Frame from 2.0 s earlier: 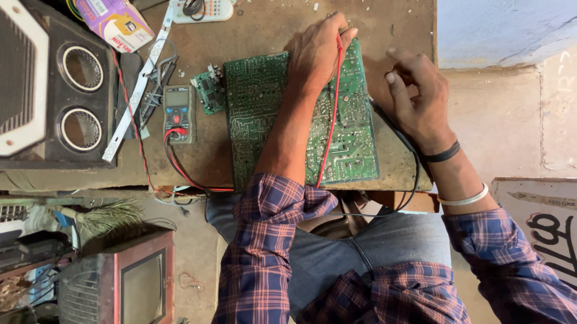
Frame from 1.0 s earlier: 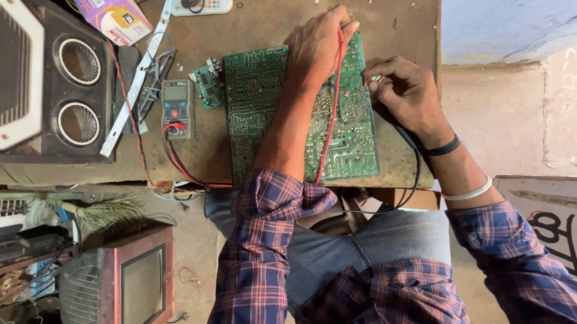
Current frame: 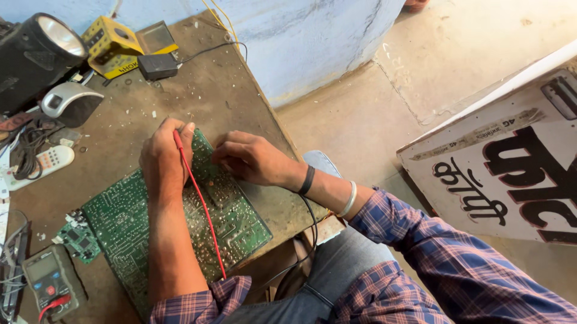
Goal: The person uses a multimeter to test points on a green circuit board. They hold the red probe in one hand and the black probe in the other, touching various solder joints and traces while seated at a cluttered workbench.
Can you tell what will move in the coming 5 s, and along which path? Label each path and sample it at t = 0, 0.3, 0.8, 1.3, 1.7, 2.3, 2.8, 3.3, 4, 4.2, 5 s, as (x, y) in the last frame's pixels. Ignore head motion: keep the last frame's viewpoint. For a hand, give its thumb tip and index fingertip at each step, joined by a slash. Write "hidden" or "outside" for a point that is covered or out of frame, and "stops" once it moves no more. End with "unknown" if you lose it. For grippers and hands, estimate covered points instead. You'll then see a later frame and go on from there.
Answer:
red multimeter probe: (178, 140) (179, 141) (178, 139) (173, 135) (187, 134) stops
black multimeter probe: (252, 180) hidden hidden hidden hidden (259, 177) (260, 178) (261, 179) (263, 180) (264, 180) (268, 176)
large green circuit board: (176, 225) (179, 224) (180, 217) (172, 212) (189, 210) (194, 205) stops
right hand: (227, 163)/(218, 159) (227, 166)/(220, 161) (228, 164)/(220, 161) (227, 163)/(219, 154) (232, 156)/(224, 153) (229, 152)/(226, 152) (230, 152)/(226, 151) (230, 151)/(227, 150) (232, 153)/(226, 151) (229, 155)/(226, 152) (226, 151)/(224, 150)

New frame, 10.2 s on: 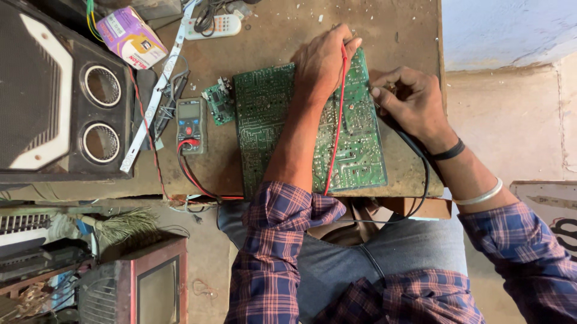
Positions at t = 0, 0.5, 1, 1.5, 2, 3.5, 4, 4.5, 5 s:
red multimeter probe: (344, 52) (344, 51) (344, 49) (344, 52) (332, 53) (336, 51) (337, 52) stops
large green circuit board: (308, 126) (309, 126) (307, 123) (308, 126) (295, 126) (295, 124) (295, 130) (306, 127) (306, 125)
right hand: (374, 88)/(377, 86) (374, 89)/(377, 87) (374, 91)/(377, 89) (384, 94)/(384, 92) (377, 111)/(370, 96) (370, 104)/(371, 93) (369, 100)/(368, 89) (370, 95)/(368, 89) (374, 96)/(373, 91)

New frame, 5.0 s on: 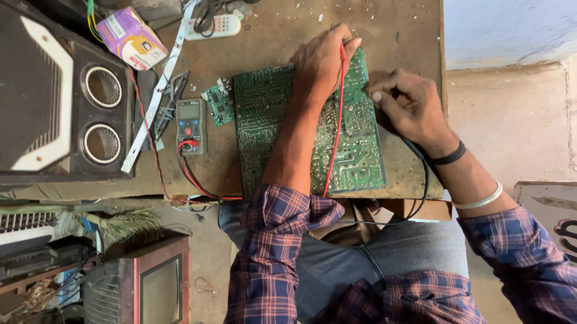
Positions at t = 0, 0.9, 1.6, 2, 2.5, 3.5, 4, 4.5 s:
right hand: (376, 97)/(375, 92) (392, 126)/(391, 121) (384, 127)/(382, 127) (388, 124)/(383, 119) (379, 132)/(376, 125) (378, 123)/(372, 120) (383, 124)/(379, 120) (383, 122)/(383, 116)

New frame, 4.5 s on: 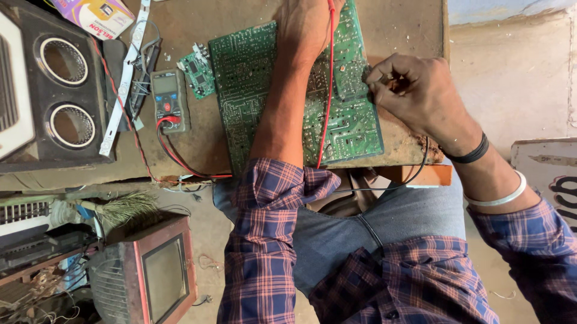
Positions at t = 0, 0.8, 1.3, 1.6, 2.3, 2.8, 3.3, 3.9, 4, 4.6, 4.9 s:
black multimeter probe: (386, 89) (379, 78) (380, 81) (381, 77) (377, 79) (375, 74) (376, 75) (374, 75) (374, 75) (376, 78) (373, 82)
right hand: (376, 87)/(376, 80) (375, 76)/(375, 71) (372, 74)/(375, 70) (375, 73)/(376, 69) (374, 75)/(374, 67) (372, 76)/(373, 68) (374, 79)/(375, 70) (374, 78)/(374, 71) (372, 77)/(372, 68) (373, 81)/(375, 75) (372, 86)/(371, 77)

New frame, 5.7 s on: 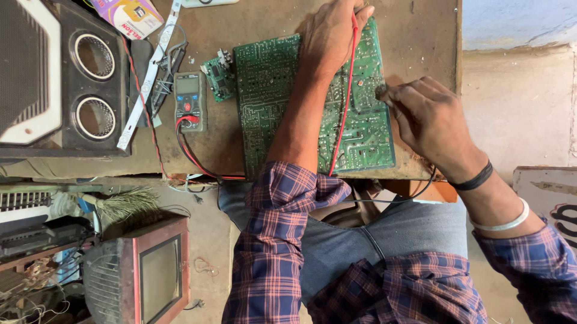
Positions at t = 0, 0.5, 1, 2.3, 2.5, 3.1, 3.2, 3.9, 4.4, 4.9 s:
black multimeter probe: (394, 101) (395, 102) (410, 112) (405, 99) (404, 101) (398, 101) (402, 105) (398, 97) stops
large green circuit board: (312, 99) (313, 102) (313, 103) (304, 107) (301, 107) (302, 104) (301, 106) (302, 105) (302, 106) (310, 110)
right hand: (394, 103)/(393, 95) (394, 107)/(391, 98) (407, 102)/(406, 101) (392, 100)/(391, 90) (389, 103)/(389, 94) (384, 111)/(385, 98) (386, 117)/(386, 104) (388, 107)/(386, 91) (389, 107)/(387, 94) (399, 110)/(391, 99)

